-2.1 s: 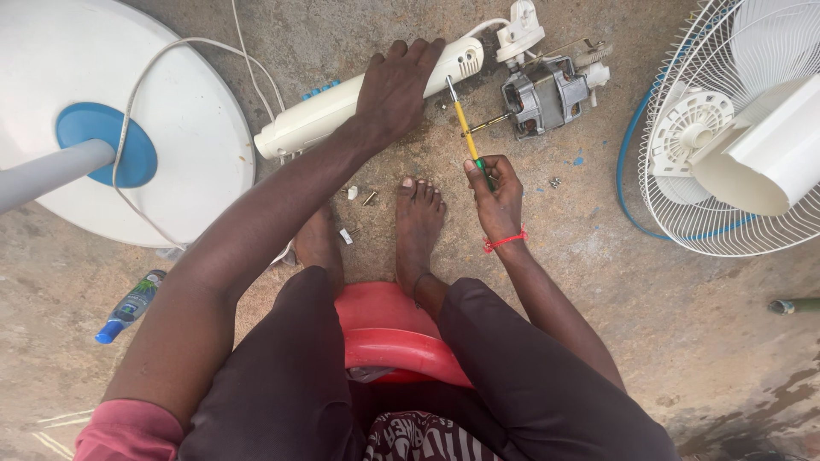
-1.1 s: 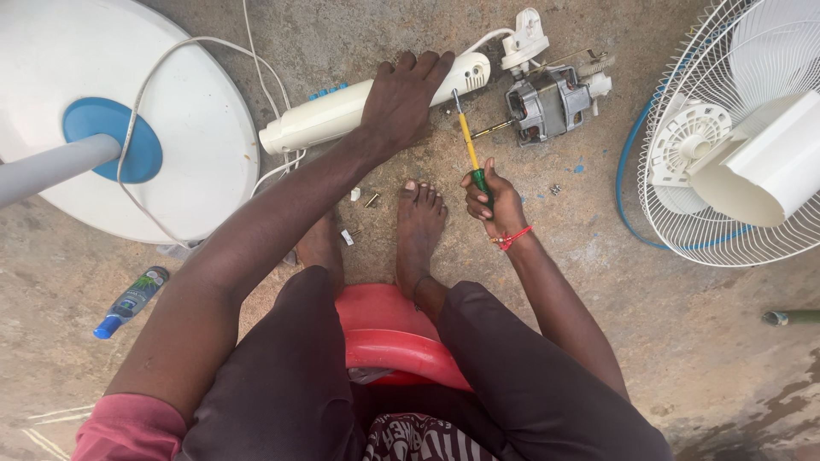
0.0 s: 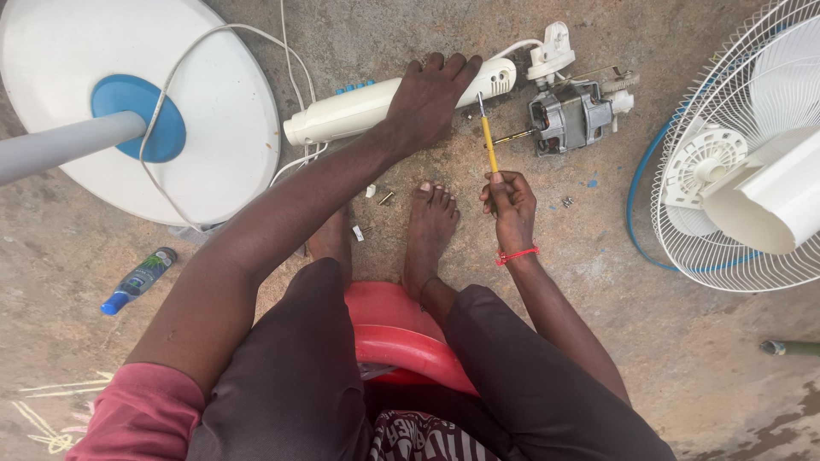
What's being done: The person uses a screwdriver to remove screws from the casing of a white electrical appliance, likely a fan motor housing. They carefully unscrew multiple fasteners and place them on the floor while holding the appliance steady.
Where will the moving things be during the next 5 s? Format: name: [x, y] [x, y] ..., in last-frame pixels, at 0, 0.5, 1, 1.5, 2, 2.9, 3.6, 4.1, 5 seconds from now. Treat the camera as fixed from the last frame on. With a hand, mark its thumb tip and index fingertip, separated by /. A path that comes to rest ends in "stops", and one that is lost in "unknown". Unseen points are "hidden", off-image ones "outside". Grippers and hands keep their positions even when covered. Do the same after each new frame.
left hand: [442, 112]/[474, 57] [443, 113]/[473, 55] [446, 114]/[475, 56] [446, 118]/[474, 58] [445, 105]/[473, 55] [446, 108]/[472, 56] [453, 113]/[469, 56] [450, 110]/[469, 57] [429, 134]/[445, 50]
right hand: [496, 178]/[488, 179] [490, 174]/[494, 177] [497, 174]/[491, 176] [512, 169]/[486, 181] [499, 173]/[496, 178] [482, 179]/[495, 169] [491, 169]/[490, 163] stops

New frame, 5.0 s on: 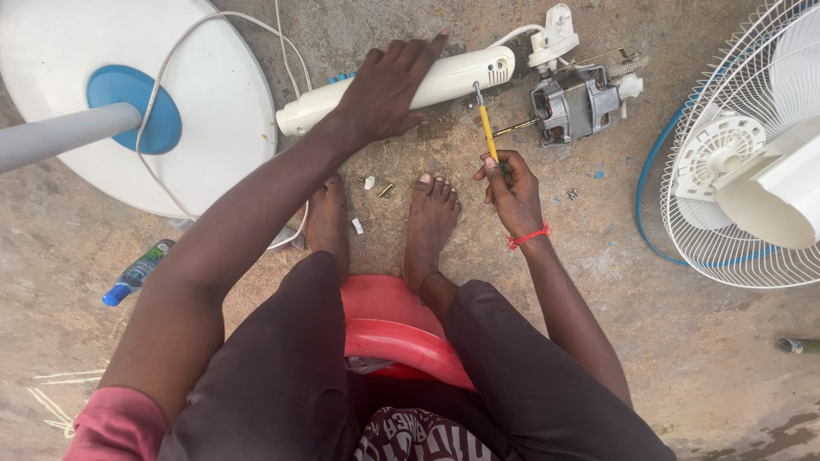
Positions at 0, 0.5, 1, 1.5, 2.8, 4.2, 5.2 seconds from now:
yellow and green screwdriver: [491, 141] [480, 139] [480, 151] [473, 186] [471, 199] [468, 193] [420, 98]
left hand: [425, 124]/[440, 37] [332, 146]/[311, 88] [326, 140]/[314, 89] [321, 140]/[314, 89] [319, 135]/[312, 88] [317, 135]/[311, 87] [375, 125]/[377, 106]
right hand: [487, 160]/[482, 161] [486, 161]/[483, 157] [497, 160]/[475, 163] [488, 192]/[488, 185] [502, 99]/[509, 85] [470, 228]/[482, 206] [458, 127]/[485, 87]

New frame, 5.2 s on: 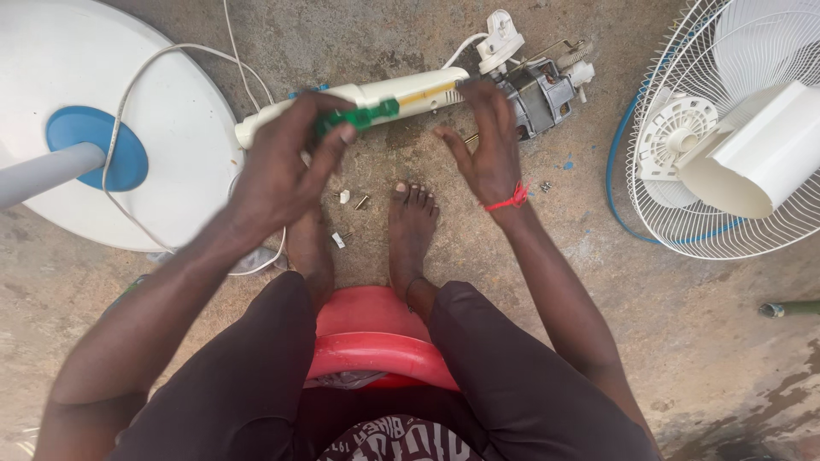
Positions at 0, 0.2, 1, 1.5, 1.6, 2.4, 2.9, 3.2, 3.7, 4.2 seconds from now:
yellow and green screwdriver: [391, 105] [404, 57] hidden hidden hidden hidden hidden hidden [477, 152] [474, 148]
left hand: [348, 136]/[348, 115] [365, 86]/[354, 55] [451, 124]/[449, 97] [488, 102]/[522, 69] [485, 99]/[508, 73] [440, 125]/[467, 104] [461, 148]/[492, 126] [452, 154]/[490, 138] [454, 155]/[489, 142] [449, 154]/[476, 139]
right hand: [435, 131]/[458, 89] [442, 123]/[460, 62] [448, 111]/[458, 64] [457, 93]/[471, 69] [457, 93]/[469, 75] [454, 106]/[462, 76] [450, 104]/[463, 80] [453, 111]/[464, 83] [451, 104]/[454, 78] [457, 109]/[455, 77]

